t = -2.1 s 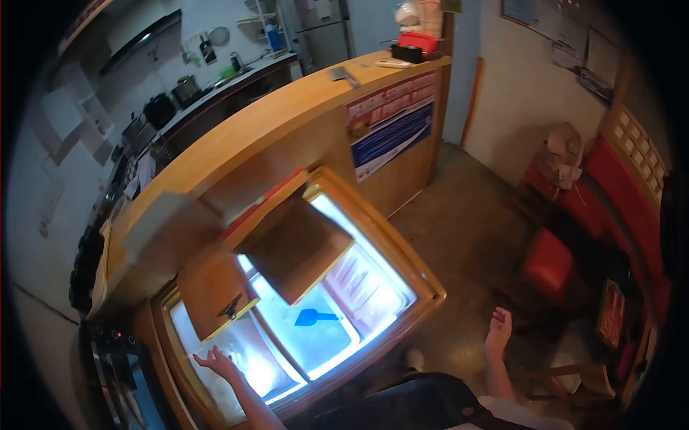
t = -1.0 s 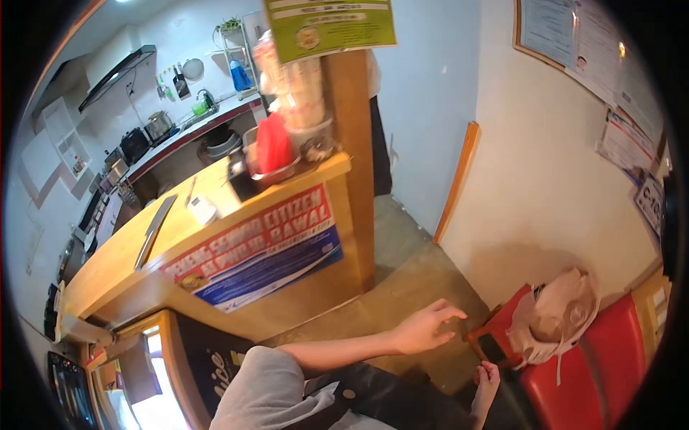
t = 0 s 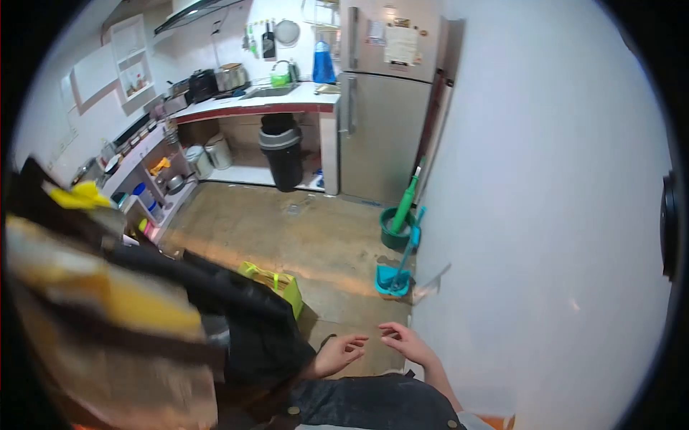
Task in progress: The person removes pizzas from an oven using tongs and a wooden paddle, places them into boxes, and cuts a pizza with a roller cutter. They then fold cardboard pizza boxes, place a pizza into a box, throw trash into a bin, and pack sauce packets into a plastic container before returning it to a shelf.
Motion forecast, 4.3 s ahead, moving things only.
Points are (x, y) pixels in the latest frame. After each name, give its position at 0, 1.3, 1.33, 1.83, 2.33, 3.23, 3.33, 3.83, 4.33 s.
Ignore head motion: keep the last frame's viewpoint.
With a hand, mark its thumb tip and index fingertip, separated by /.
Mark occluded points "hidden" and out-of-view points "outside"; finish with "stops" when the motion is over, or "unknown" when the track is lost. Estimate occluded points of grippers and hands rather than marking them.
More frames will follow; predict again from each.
metal tongs: hidden (328, 41) (329, 40) (340, 27) (344, 53) (355, 168) (373, 200) (416, 421) hidden
left hand: (363, 352)/(367, 339) (266, 105)/(267, 104) (266, 104)/(267, 104) (268, 100)/(270, 99) unknown
right hand: (384, 339)/(382, 330) (327, 37)/(333, 36) (329, 36)/(335, 35) (338, 22)/(343, 24) unknown

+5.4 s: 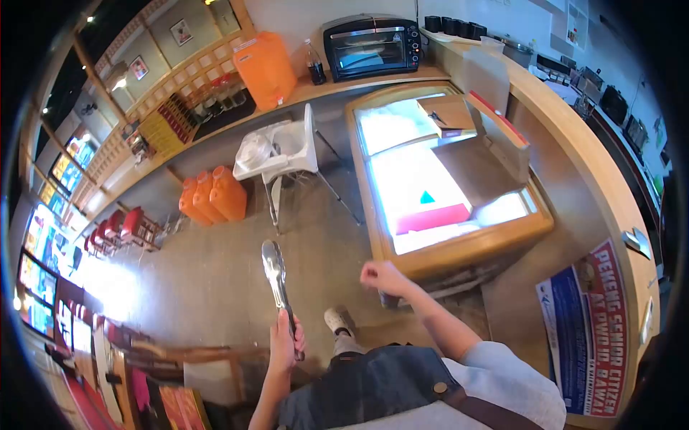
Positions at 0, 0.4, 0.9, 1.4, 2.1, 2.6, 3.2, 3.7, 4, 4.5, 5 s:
metal tongs: (282, 296) (274, 114) (316, 40) (347, 22) (340, 50) (349, 76) (339, 76) (337, 70) (337, 66) (343, 43) (351, 47)
glass oven door: (367, 52) (367, 52) (367, 52) (369, 49) (368, 52) (385, 84) (370, 85) stops
wooden clipboard paddle: hidden (446, 111) (446, 111) (446, 111) (446, 111) (446, 111) (446, 111) (446, 111) (443, 104) (395, 62) (378, 52)
left hand: (282, 312)/(298, 323) (271, 125)/(281, 133) (325, 49)/(323, 49) (344, 30)/(341, 30) (336, 60)/(334, 59) (342, 87)/(342, 87) (334, 75)/(340, 85) (333, 69)/(341, 75) (331, 65)/(339, 73) (342, 40)/(347, 49) (350, 43)/(354, 53)
right hand: (367, 281)/(370, 282) (379, 116)/(380, 116) (378, 37)/(381, 36) (375, 31)/(378, 32) (382, 45)/(380, 51) (392, 106)/(381, 100) (440, 117)/(445, 129) (443, 113)/(442, 118) (441, 110)/(441, 114) (399, 71)/(398, 74) (383, 58)/(382, 61)

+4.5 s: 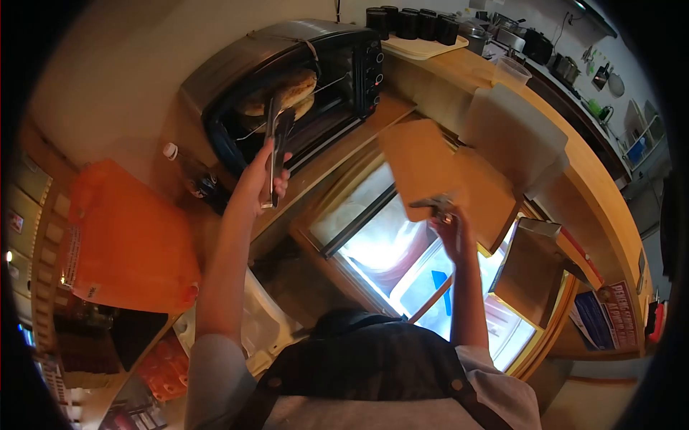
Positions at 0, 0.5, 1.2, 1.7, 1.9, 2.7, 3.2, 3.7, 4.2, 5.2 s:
metal tongs: (274, 145) (290, 142) (277, 184) (265, 207) (266, 210) (261, 203) (274, 165) (279, 155) (287, 148) (392, 248)
wooden clipboard paddle: (423, 169) (364, 143) (338, 126) (327, 123) (327, 124) (325, 117) (328, 118) (334, 117) (341, 139) (429, 211)
ham and cheese pizza: (294, 110) (294, 110) (294, 110) (294, 110) (294, 110) (294, 110) (294, 110) (294, 110) (282, 116) (402, 175)
left hand: (269, 139)/(289, 157) (286, 134)/(300, 155) (276, 189)/(289, 198) (260, 216)/(279, 223) (260, 221)/(279, 226) (255, 214)/(275, 218) (273, 168)/(284, 180) (273, 145)/(291, 154) (285, 138)/(294, 147) (392, 256)/(395, 267)
right hand: (453, 205)/(444, 205) (391, 162)/(380, 165) (350, 133)/(346, 138) (338, 125)/(337, 134) (334, 127)/(334, 136) (326, 123)/(328, 129) (341, 130)/(336, 133) (350, 132)/(341, 135) (363, 160)/(355, 161) (438, 219)/(429, 215)

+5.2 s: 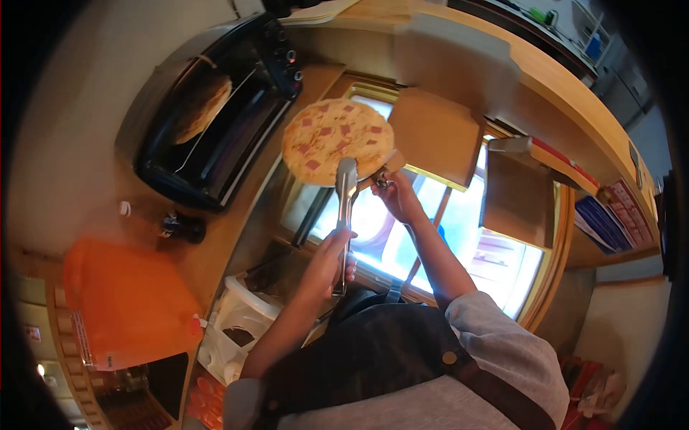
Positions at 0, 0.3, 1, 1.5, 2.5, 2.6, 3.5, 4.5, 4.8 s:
metal tongs: (344, 220) (427, 193) (372, 197) (203, 171) (205, 188) (205, 183) (212, 193) (209, 156) (205, 155)
wooden clipboard paddle: (377, 167) (457, 161) (484, 197) (282, 148) (296, 135) (297, 138) (293, 84) (267, 108) (251, 117)
ham and cheese pizza: (338, 141) (436, 131) (428, 135) stops
left hand: (345, 228)/(356, 238) (428, 194)/(431, 207) (361, 194)/(374, 215) (193, 167)/(221, 175) (197, 181)/(216, 186) (195, 174)/(211, 180) (204, 185)/(231, 199) (203, 146)/(221, 158) (199, 145)/(218, 157)
right hand: (388, 172)/(379, 171) (463, 159)/(455, 159) (513, 232)/(503, 231) (330, 159)/(324, 166) (327, 142)/(324, 153) (329, 148)/(325, 159) (311, 87)/(311, 97) (294, 98)/(293, 112) (268, 102)/(267, 110)

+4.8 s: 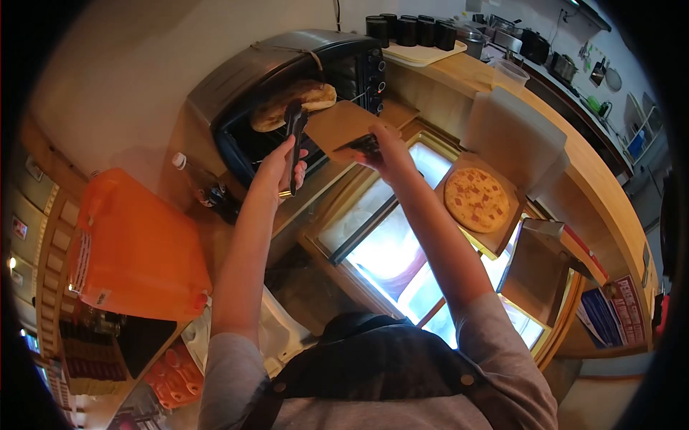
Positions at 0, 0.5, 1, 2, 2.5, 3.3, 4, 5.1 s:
metal tongs: (293, 146) (260, 175) (270, 155) (267, 168) (263, 171) (263, 185) (260, 198) (284, 205)
wooden clipboard paddle: (349, 131) (329, 127) (346, 134) (364, 151) (352, 154) (352, 164) (354, 165) (376, 191)
ham and cheese pizza: (294, 105) (292, 106) (306, 111) (312, 125) (312, 126) (323, 130) (324, 132) (336, 168)
left hand: (292, 135)/(304, 153) (254, 164)/(273, 185) (267, 142)/(284, 164) (264, 151)/(280, 172) (259, 154)/(274, 174) (255, 180)/(274, 201) (251, 195)/(272, 214) (277, 201)/(299, 212)
right hand: (371, 125)/(364, 131) (345, 129)/(337, 131) (371, 150)/(362, 153) (392, 161)/(381, 164) (379, 162)/(369, 167) (377, 173)/(369, 176) (377, 171)/(367, 172) (406, 195)/(394, 188)

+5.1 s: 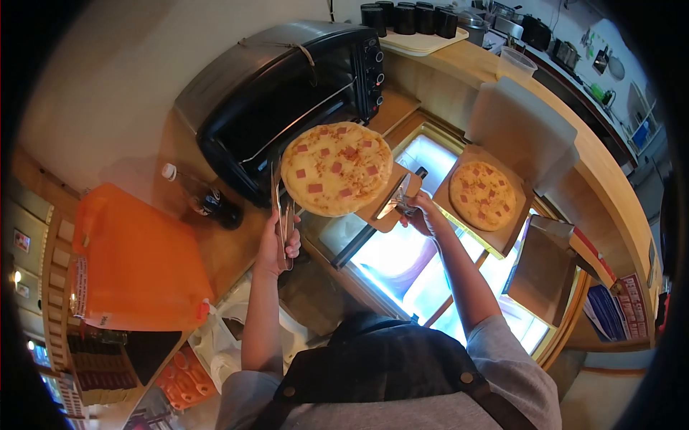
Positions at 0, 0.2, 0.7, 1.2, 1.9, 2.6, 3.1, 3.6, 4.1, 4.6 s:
metal tongs: (282, 215) (274, 200) (282, 211) (314, 145) (283, 144) (261, 190) (260, 204) (411, 239) (446, 204) (465, 211)
wooden clipboard paddle: (379, 196) (362, 176) (315, 143) (329, 144) (321, 146) (316, 140) (325, 147) (466, 291) (527, 296) (510, 264)
ham and cheese pizza: (336, 169) (320, 151) (296, 122) (299, 126) (280, 121) stops
left hand: (274, 211)/(297, 221) (267, 204)/(291, 210) (283, 223)/(293, 227) (312, 157)/(301, 153) (289, 149)/(283, 143) (261, 210)/(250, 211) (259, 220)/(246, 221) (406, 238)/(399, 251) (458, 196)/(440, 209) (469, 205)/(464, 217)
right hand: (410, 200)/(398, 192) (383, 178)/(372, 172) (324, 136)/(320, 134) (328, 148)/(322, 151) (325, 158)/(320, 161) (327, 144)/(324, 142) (344, 156)/(339, 156) (489, 325)/(479, 321) (534, 331)/(526, 325) (523, 281)/(509, 280)

